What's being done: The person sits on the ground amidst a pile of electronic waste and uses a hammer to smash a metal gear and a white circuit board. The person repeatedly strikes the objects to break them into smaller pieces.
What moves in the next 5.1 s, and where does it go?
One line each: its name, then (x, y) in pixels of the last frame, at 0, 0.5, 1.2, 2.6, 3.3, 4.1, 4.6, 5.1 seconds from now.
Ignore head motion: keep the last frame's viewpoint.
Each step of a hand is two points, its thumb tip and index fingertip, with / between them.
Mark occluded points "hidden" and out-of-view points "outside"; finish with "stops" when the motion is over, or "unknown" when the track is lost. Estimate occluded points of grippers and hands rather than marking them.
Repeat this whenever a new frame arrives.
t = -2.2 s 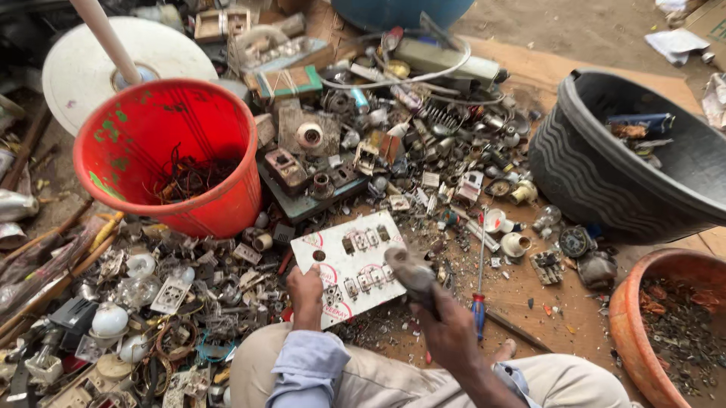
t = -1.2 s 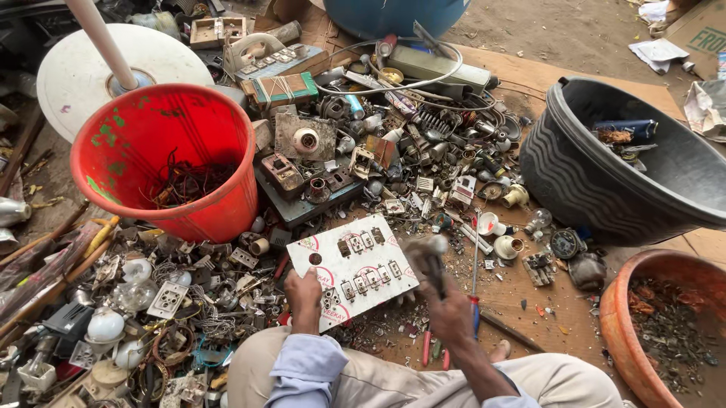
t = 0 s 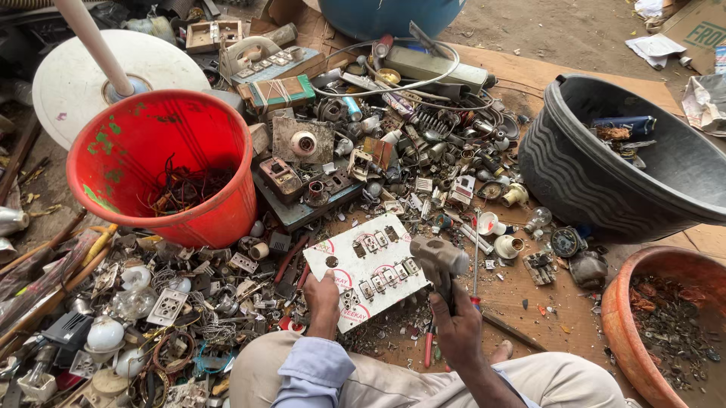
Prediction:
metal hammer: (439, 263) (455, 264) (419, 277) (435, 268) (411, 282) (463, 280) (429, 267) (442, 259)
white switch board with red stamps: (365, 270) (363, 266) (373, 264) (378, 260) (378, 261) (387, 253) stops
left hand: (331, 270)/(325, 270) (332, 269)/(327, 269) (342, 270)/(342, 273) (350, 263)/(351, 260) (348, 264)/(347, 267) (357, 261)/(355, 269) (355, 262)/(352, 265) (359, 262)/(360, 265)
right hand: (436, 296)/(440, 280) (444, 295)/(452, 280) (420, 298)/(426, 287) (431, 301)/(439, 288) (418, 301)/(424, 286) (448, 305)/(458, 290) (424, 295)/(431, 284) (437, 288)/(443, 279)

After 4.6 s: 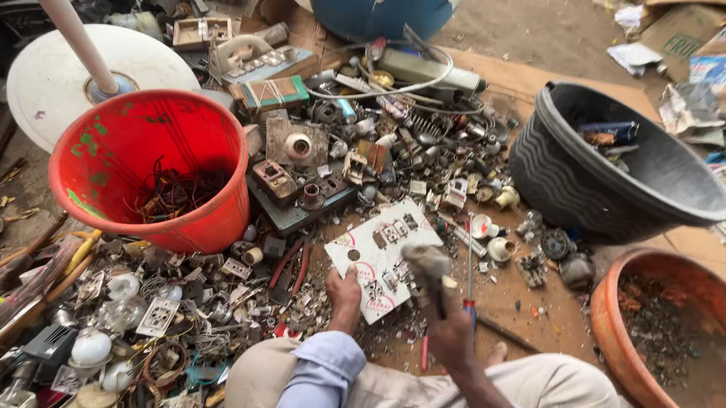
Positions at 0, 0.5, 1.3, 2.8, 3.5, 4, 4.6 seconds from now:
metal hammer: (430, 272) (444, 264) (449, 283) (412, 322) (499, 321) (429, 334) (428, 334)
white switch board with red stamps: (381, 258) (386, 258) (388, 253) (376, 276) (370, 284) (334, 247) (335, 244)
white socket insert: hidden hidden hidden hidden hidden (401, 271) (433, 254)
left hand: (353, 267)/(349, 270) (357, 267)/(357, 271) (357, 260)/(358, 263) (337, 288)/(336, 290) (323, 288)/(328, 288) (302, 264)/(308, 264) (308, 259)/(312, 260)
right hand: (425, 300)/(432, 289) (438, 293)/(443, 283) (437, 304)/(443, 291) (414, 346)/(417, 328) (479, 334)/(472, 333) (417, 344)/(423, 350) (438, 254)/(444, 250)

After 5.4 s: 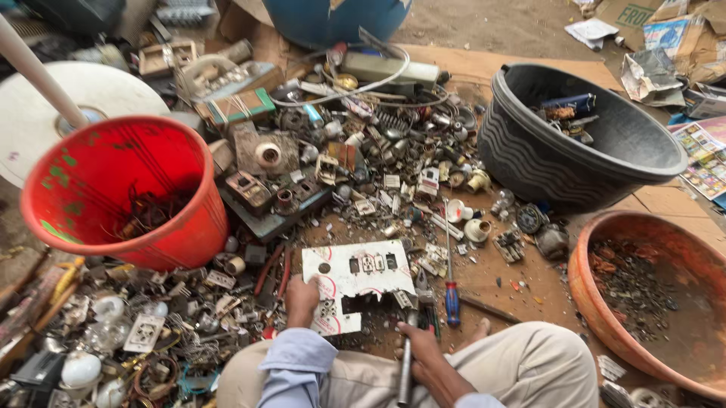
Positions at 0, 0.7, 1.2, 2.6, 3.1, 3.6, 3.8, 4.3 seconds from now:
metal hammer: (408, 338) (438, 264) (410, 261) (390, 275) (449, 307) (433, 336) stops
white switch board with red stamps: (354, 280) (352, 279) (349, 279) (340, 280) (304, 272) (339, 288) (336, 284) (322, 286)
broken board fragment with yellowish back: hidden hidden hidden hidden (386, 278) (387, 277) (387, 279) (354, 327)
left hand: (316, 273)/(308, 278) (323, 275)/(305, 277) (323, 276)/(306, 279) (323, 276)/(309, 279) (293, 273)/(292, 276) (327, 280)/(330, 280) (312, 277)/(320, 275) (299, 309)/(320, 291)
right hand: (400, 323)/(401, 329) (421, 290)/(425, 272) (408, 299)/(412, 282) (399, 304)/(402, 291) (430, 311)/(430, 313) (405, 295)/(422, 278) (406, 291)/(411, 283) (372, 353)/(369, 345)

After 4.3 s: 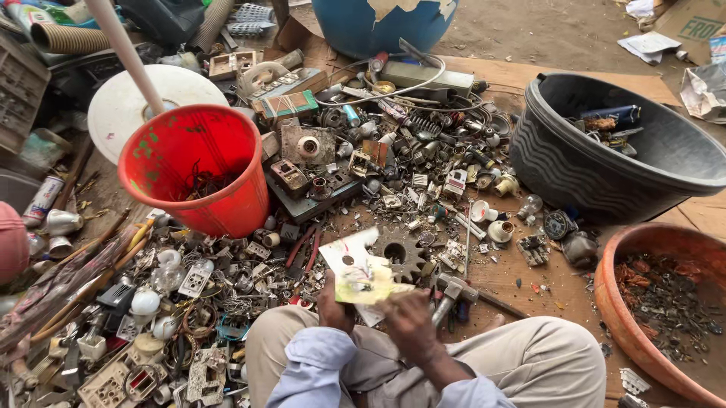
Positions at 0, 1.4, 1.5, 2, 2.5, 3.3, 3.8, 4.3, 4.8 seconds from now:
white switch board with red stamps: (349, 258) (390, 302) (388, 300) (346, 302) (263, 83) (232, 65) stops
broken board fragment with yellowish back: (370, 284) (398, 350) (396, 347) (365, 344) (296, 92) hidden hidden hidden hidden
small white switch piece: hidden (438, 275) (450, 279) (451, 276) (454, 271) (383, 296) (367, 288) (384, 282) (402, 277)
left hand: (326, 270)/(346, 258) (374, 333)/(387, 313) (370, 331)/(382, 308) (340, 326)/(344, 309) (289, 131)/(291, 132) (377, 289)/(377, 285) (349, 281)/(358, 279) (386, 289)/(383, 272) (389, 278)/(392, 283)
right hand: (383, 307)/(381, 299) (448, 277)/(440, 268) (464, 277)/(455, 267) (466, 278)/(456, 279) (469, 270)/(459, 273) (413, 319)/(408, 309) (425, 299)/(420, 282) (417, 300)/(414, 280) (415, 288)/(415, 271)

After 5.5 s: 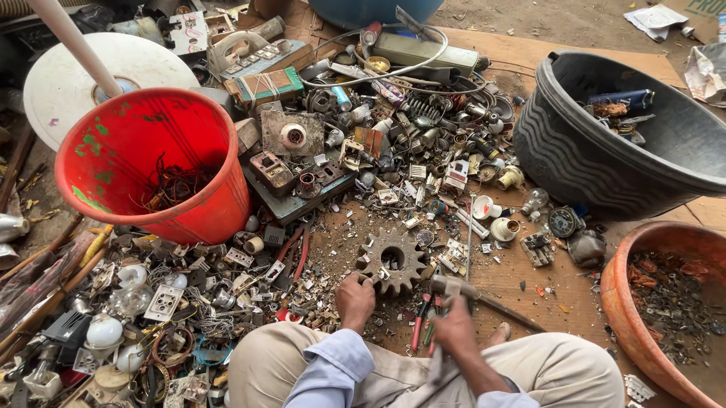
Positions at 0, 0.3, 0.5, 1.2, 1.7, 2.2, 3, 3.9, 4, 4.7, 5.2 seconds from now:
metal hammer: (450, 301) (444, 269) (403, 276) (408, 274) (408, 271) (402, 267) (435, 279) (403, 273) (435, 276) (409, 280) (402, 277)
left hand: (367, 281)/(369, 284) (366, 283)/(370, 285) (367, 283)/(369, 285) (367, 281)/(368, 283) (367, 279)/(365, 281) (365, 281)/(363, 284) (364, 284)/(368, 286) (364, 283)/(366, 283) (364, 284)/(366, 287) (363, 281)/(364, 285) (374, 281)/(374, 269)
right hand: (436, 321)/(445, 308) (435, 305)/(454, 286) (406, 311)/(410, 301) (413, 310)/(421, 291) (411, 307)/(416, 291) (408, 298)/(416, 296) (421, 298)/(426, 300) (407, 302)/(415, 301) (421, 302)/(430, 293) (409, 306)/(421, 300) (408, 306)/(418, 317)

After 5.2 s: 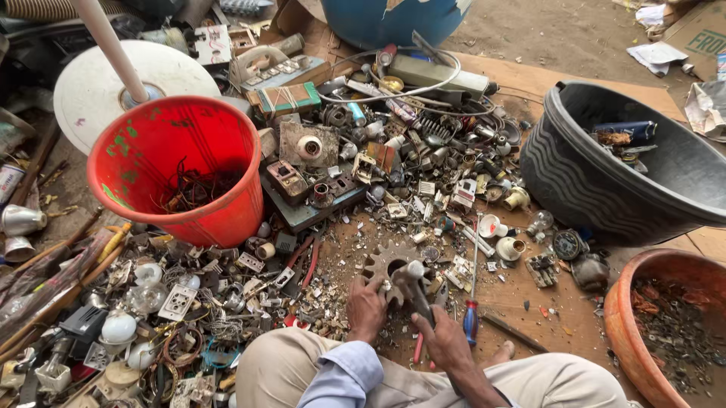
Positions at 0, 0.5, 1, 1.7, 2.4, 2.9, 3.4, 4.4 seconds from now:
metal hammer: (412, 286) (410, 283) (402, 286) (414, 275) (405, 277) (413, 273) (399, 285) (427, 289)
right hand: (416, 315)/(425, 326) (413, 313)/(424, 316) (409, 312)/(418, 314) (414, 306)/(421, 308) (407, 307)/(417, 310) (412, 303)/(418, 308) (406, 312)/(417, 318) (414, 309)/(421, 318)

